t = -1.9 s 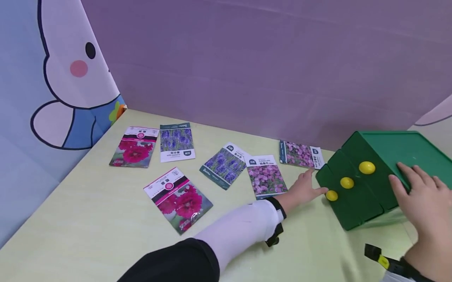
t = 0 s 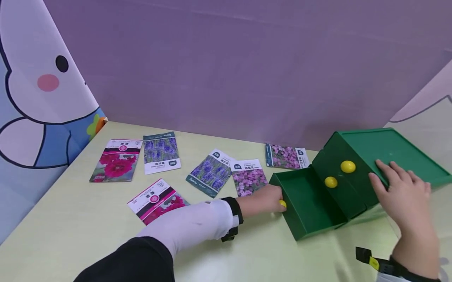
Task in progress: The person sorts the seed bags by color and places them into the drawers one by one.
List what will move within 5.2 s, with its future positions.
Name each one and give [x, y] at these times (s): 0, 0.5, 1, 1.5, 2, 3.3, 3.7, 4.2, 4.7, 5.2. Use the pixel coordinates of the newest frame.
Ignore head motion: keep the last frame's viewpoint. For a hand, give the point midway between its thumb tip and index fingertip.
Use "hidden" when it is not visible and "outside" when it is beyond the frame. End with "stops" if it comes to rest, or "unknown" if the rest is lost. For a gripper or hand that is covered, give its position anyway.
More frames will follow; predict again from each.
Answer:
pink flower seed packet: [286, 157] [286, 157] [286, 157] [286, 157] [287, 157] [271, 151] [263, 130] [269, 164] [259, 198] [269, 197]
green drawer with yellow knob: [306, 201] [304, 203] [297, 199] stops
left hand: [275, 204] [274, 204] [263, 162] [282, 149] [275, 158] [258, 150] [247, 131] [250, 166] [242, 197] [239, 188]

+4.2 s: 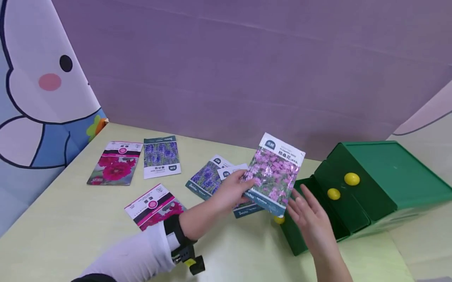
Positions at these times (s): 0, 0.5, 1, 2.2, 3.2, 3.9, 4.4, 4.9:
pink flower seed packet: [273, 174] [262, 209] [271, 208] [312, 208] [309, 210] stops
pink flower seed packet: [240, 190] [240, 190] [240, 190] [240, 190] [243, 189] [239, 187] [250, 212] [248, 231]
left hand: [251, 174] [242, 206] [239, 196] [239, 175] [233, 168] [233, 163] [243, 187] [243, 202]
right hand: [294, 186] [272, 207] [280, 208] [313, 210] [315, 209] [299, 187] [257, 201] [246, 221]

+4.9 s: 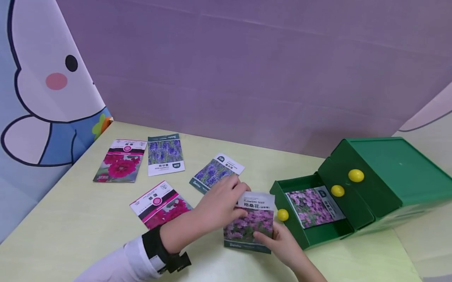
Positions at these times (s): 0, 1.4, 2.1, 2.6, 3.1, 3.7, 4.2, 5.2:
pink flower seed packet: [250, 223] [302, 201] [313, 202] [314, 202] [314, 205] [316, 207] [319, 206] [319, 206]
left hand: [246, 199] [251, 186] [271, 200] [278, 202] [279, 206] stops
right hand: [249, 217] [299, 202] [309, 201] [315, 201] [323, 208] [326, 207] [341, 165] [367, 151]

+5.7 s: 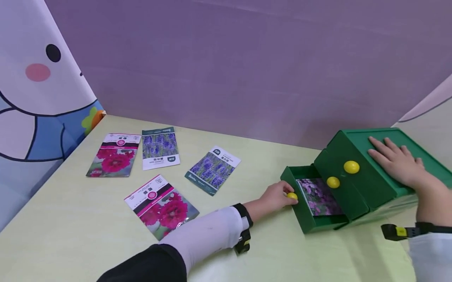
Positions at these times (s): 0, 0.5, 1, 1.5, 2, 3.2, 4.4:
green drawer with yellow knob: [310, 199] [321, 198] [322, 199] [336, 222] stops
green drawer with yellow knob: [339, 185] [339, 185] [339, 185] [339, 185] [339, 187] [327, 188] [319, 189]
left hand: [289, 194] [309, 193] [313, 192] [324, 178] [330, 181] [300, 185] [285, 188]

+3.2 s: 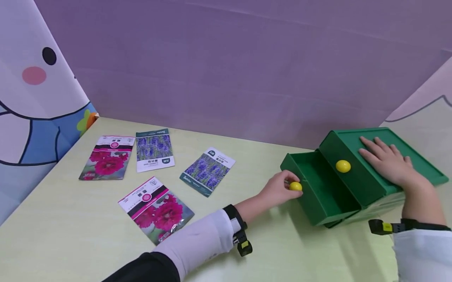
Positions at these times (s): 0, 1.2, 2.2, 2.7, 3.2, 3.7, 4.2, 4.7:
lavender seed packet: [208, 172] [208, 172] [208, 172] [211, 173] [211, 174] [207, 172] [221, 156] [231, 190]
left hand: [294, 185] [279, 187] [208, 156] [207, 164] [207, 168] [204, 159] [213, 146] [222, 175]

